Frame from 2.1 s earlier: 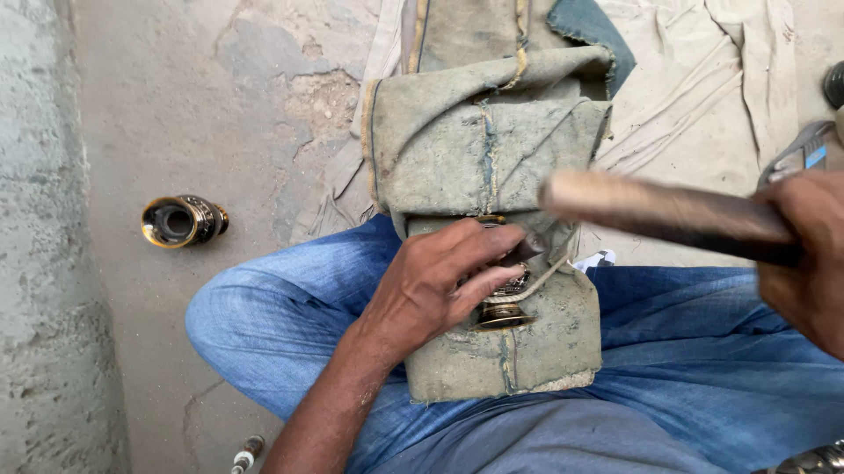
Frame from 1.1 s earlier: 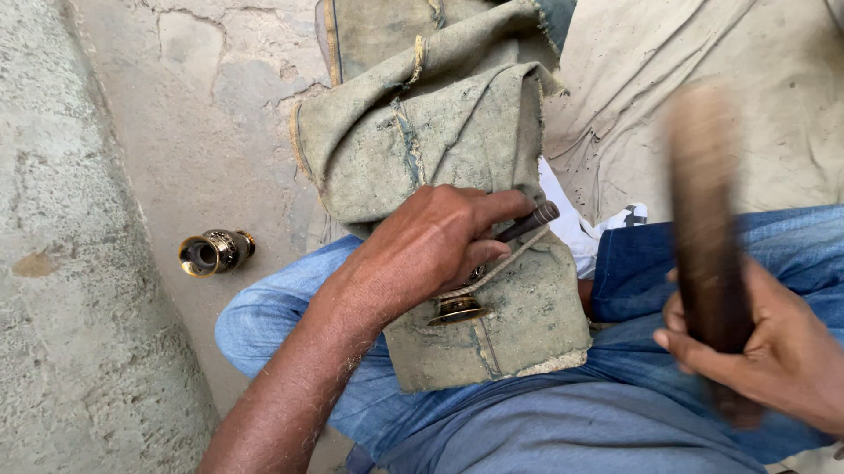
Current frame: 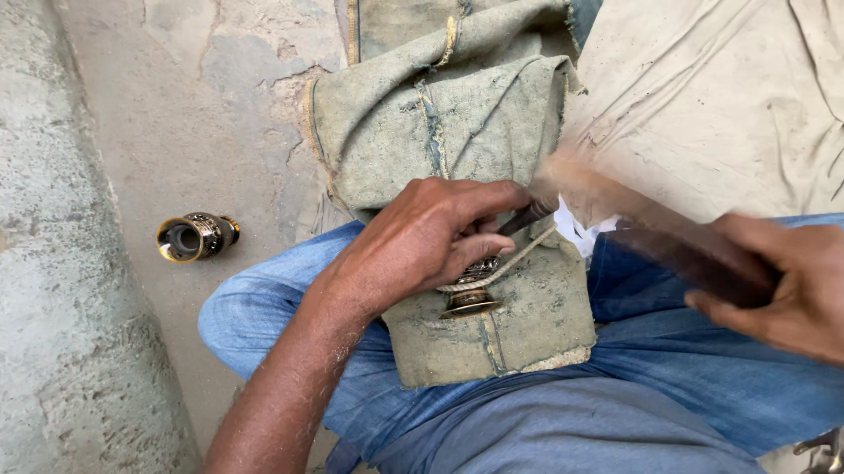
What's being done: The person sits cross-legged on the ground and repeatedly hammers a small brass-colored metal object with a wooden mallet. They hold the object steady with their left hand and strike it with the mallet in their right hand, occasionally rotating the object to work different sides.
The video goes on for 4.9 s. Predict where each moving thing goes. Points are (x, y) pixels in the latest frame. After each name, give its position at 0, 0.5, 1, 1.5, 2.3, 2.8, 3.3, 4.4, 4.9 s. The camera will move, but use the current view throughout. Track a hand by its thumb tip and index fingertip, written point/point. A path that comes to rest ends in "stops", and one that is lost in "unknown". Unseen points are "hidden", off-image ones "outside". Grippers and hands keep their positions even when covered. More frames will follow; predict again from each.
wooden mallet stick: (673, 240) (662, 209) (691, 174) (707, 160) (667, 184) (654, 173) (629, 169) (653, 99) (682, 268)
small metal chisel: (517, 222) (507, 214) (496, 220) (475, 217) (457, 223) (441, 236) (434, 230) (442, 216) (538, 209)
engraved black and brass vase: (471, 273) (469, 268) (469, 267) (467, 266) (471, 264) (471, 261) (472, 255) (468, 263) (470, 278)
left hand: (511, 255)/(531, 202) (503, 252)/(514, 196) (492, 254)/(496, 208) (476, 252)/(481, 195) (461, 257)/(453, 203) (453, 265)/(440, 211) (450, 258)/(435, 209) (463, 249)/(444, 198) (534, 245)/(548, 191)
right hand: (687, 296)/(698, 255) (708, 291)/(711, 244) (719, 251)/(742, 218) (728, 235)/(751, 202) (735, 220)/(743, 181) (725, 200)/(730, 148) (718, 198)/(722, 136) (676, 211)/(704, 172) (639, 341)/(646, 289)

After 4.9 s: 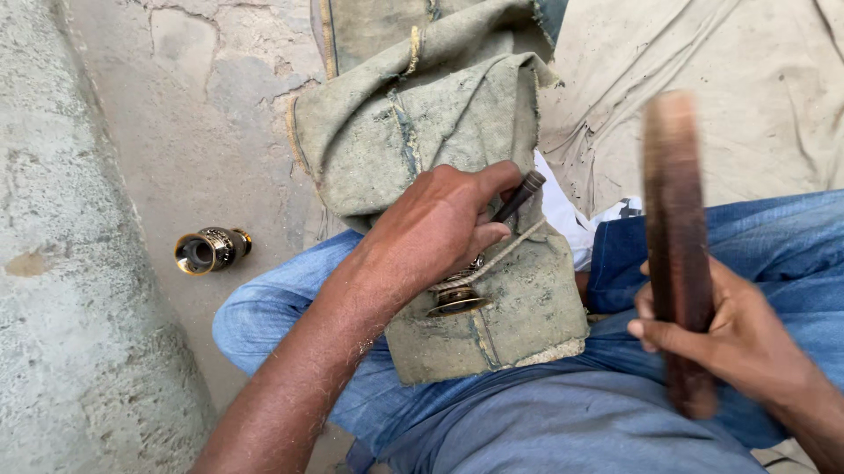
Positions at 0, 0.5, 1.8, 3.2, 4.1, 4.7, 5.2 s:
wooden mallet stick: (679, 253) (654, 278) (584, 176) (523, 183) (630, 150) (673, 94) (669, 138)
small metal chisel: (513, 203) (527, 222) (437, 322) (396, 258) (431, 229) (441, 227) (448, 229)
engraved black and brass vase: (456, 275) (456, 288) (445, 254) (456, 245) (446, 264) stops
left hand: (511, 239)/(523, 185) (514, 251)/(536, 202) (446, 326)/(429, 300) (404, 274)/(393, 242) (452, 252)/(423, 208) (456, 254)/(430, 204) (460, 255)/(440, 209)
right hand: (638, 329)/(643, 276) (652, 350)/(671, 307) (597, 271)/(584, 218) (521, 255)/(515, 196) (708, 152)/(693, 97) (729, 143)/(710, 89) (732, 178)/(715, 147)

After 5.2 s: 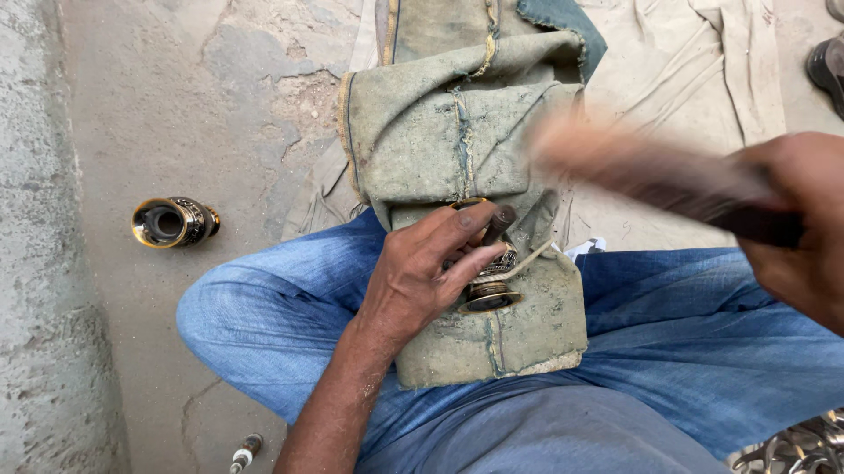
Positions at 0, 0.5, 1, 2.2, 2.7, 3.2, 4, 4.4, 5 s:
wooden mallet stick: (679, 184) (653, 211) (649, 205) (655, 200) (775, 131) (723, 131) (739, 196) (673, 253) (661, 246)
small metal chisel: (494, 229) (498, 232) (504, 229) (502, 228) (501, 200) (508, 214) (523, 209) (533, 220) (535, 223)
engraved black and brass vase: (492, 261) (490, 263) (491, 262) (488, 263) (486, 258) (489, 260) (502, 269) (511, 270) (503, 276)
left hand: (501, 256)/(493, 209) (501, 256)/(500, 209) (500, 257)/(501, 209) (500, 254)/(502, 210) (499, 237)/(499, 180) (505, 247)/(508, 194) (527, 246)/(523, 199) (531, 247)/(535, 198) (528, 253)/(533, 204)
right hand: (725, 224)/(717, 196) (731, 222)/(720, 186) (730, 225)/(716, 184) (714, 221)/(708, 180) (708, 224)/(717, 215) (692, 190)/(700, 161) (680, 259)/(697, 218) (656, 330)/(673, 273) (665, 310)/(681, 267)

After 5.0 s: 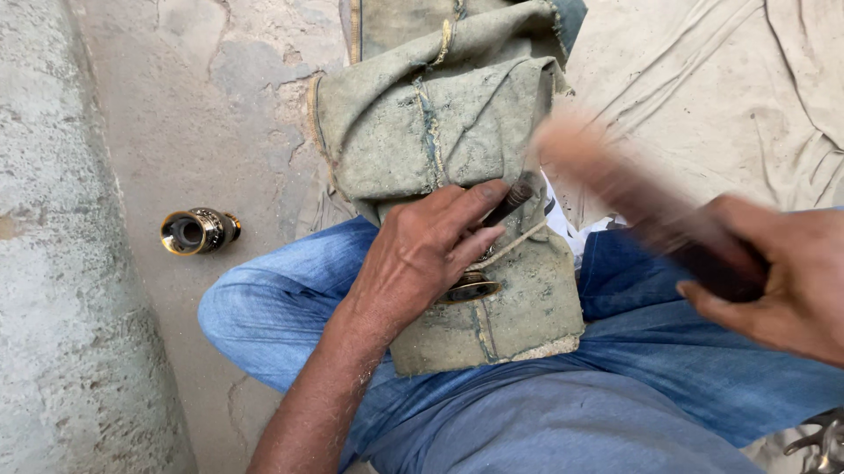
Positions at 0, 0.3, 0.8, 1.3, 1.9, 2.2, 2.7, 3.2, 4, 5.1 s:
wooden mallet stick: (666, 217) (658, 223) (708, 224) (753, 200) (690, 242) (746, 220) (678, 259) (768, 187) (632, 203) (647, 209)
small metal chisel: (505, 207) (506, 209) (510, 212) (512, 214) (514, 215) (517, 216) (516, 216) (469, 201) (465, 214) (476, 210)
left hand: (500, 238)/(502, 187) (503, 236)/(507, 184) (503, 237)/(512, 191) (503, 240)/(518, 193) (502, 241)/(521, 197) (504, 240)/(522, 199) (505, 242)/(525, 195) (480, 235)/(468, 182) (477, 236)/(460, 184) (480, 234)/(472, 188)
right hand: (672, 287)/(690, 239) (666, 294)/(692, 248) (678, 301)/(697, 256) (669, 306)/(696, 277) (671, 307)/(695, 266) (671, 312)/(699, 277) (681, 318)/(699, 280) (680, 296)/(683, 267) (700, 248)/(695, 199) (702, 274)/(710, 236)

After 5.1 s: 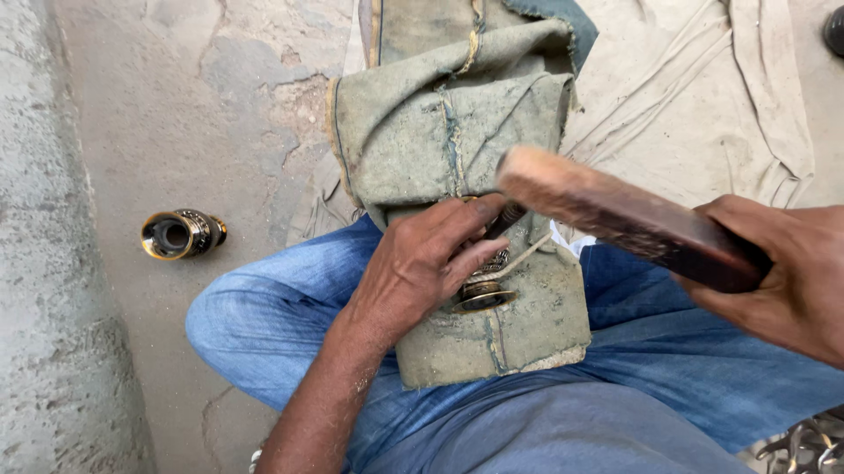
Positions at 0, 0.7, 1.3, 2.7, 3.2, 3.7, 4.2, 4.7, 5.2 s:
wooden mallet stick: (646, 226) (662, 229) (703, 222) (739, 122) (701, 212) (654, 242) (661, 177) (532, 215) (547, 201)
small metal chisel: (502, 221) (505, 222) (508, 225) (508, 210) (533, 204) (533, 213) (422, 241) (530, 304) (439, 301)
engraved black and brass vase: (485, 263) (483, 266) (483, 268) (482, 261) (484, 267) (486, 266) (475, 253) stops
left hand: (505, 245)/(500, 199) (504, 245)/(507, 194) (504, 252)/(511, 201) (507, 244)/(509, 195) (524, 241)/(534, 195) (523, 249)/(536, 204) (449, 274)/(439, 233) (500, 311)/(495, 281) (464, 302)/(452, 285)
right hand: (697, 289)/(705, 253) (691, 282)/(718, 252) (702, 283)/(715, 249) (719, 220)/(698, 189) (677, 296)/(685, 256) (673, 305)/(696, 273) (631, 258)/(648, 232) (540, 274)/(512, 240) (541, 260)/(522, 213)

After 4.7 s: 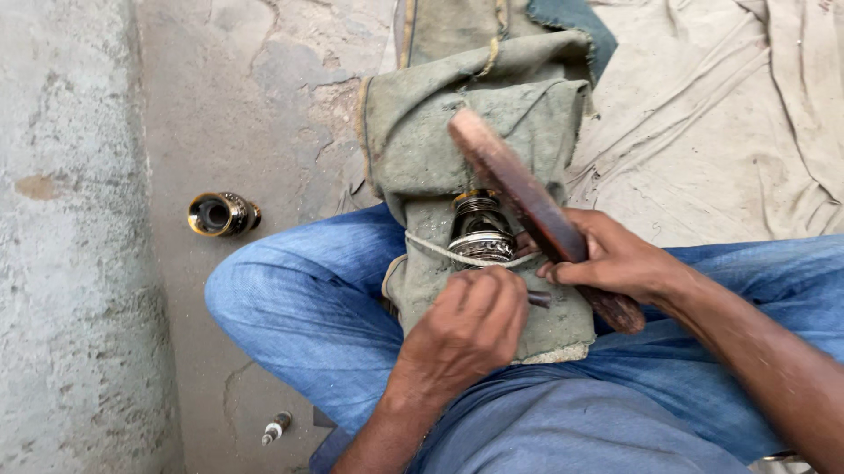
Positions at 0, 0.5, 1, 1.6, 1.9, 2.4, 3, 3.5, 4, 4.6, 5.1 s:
wooden mallet stick: (543, 217) (558, 207) (584, 185) (625, 228) (643, 370) (632, 384) stops
small metal chisel: (531, 298) (443, 287) (470, 282) (485, 312) (443, 259) (426, 183) (488, 312) hidden hidden (470, 255) hidden
engraved black and brass vase: (481, 237) (486, 243) (485, 240) (482, 239) (482, 244) (488, 266) (495, 237) (481, 240) (488, 236) (485, 218) (487, 227)
white rope loop: (477, 262) (477, 262) (477, 262) (477, 262) (485, 266) (491, 196) (514, 302) (495, 286) (499, 259) stops
left hand: (503, 303)/(500, 274) (467, 289)/(457, 272) (466, 298)/(465, 271) (466, 314)/(477, 283) (444, 273)/(440, 243) (450, 189)/(434, 181) (496, 319)/(488, 297) (496, 292)/(498, 213) (507, 289)/(485, 203) (492, 275)/(485, 195) (500, 282)/(479, 195)
right hand: (548, 275)/(523, 241) (550, 262)/(535, 216) (568, 248)/(554, 220) (601, 294)/(598, 260) (624, 361)/(639, 321) (521, 292)/(500, 272) (518, 189)/(492, 181) (508, 164)/(504, 195) (510, 201)/(506, 204) (519, 213)/(511, 200) (529, 223)/(509, 199)

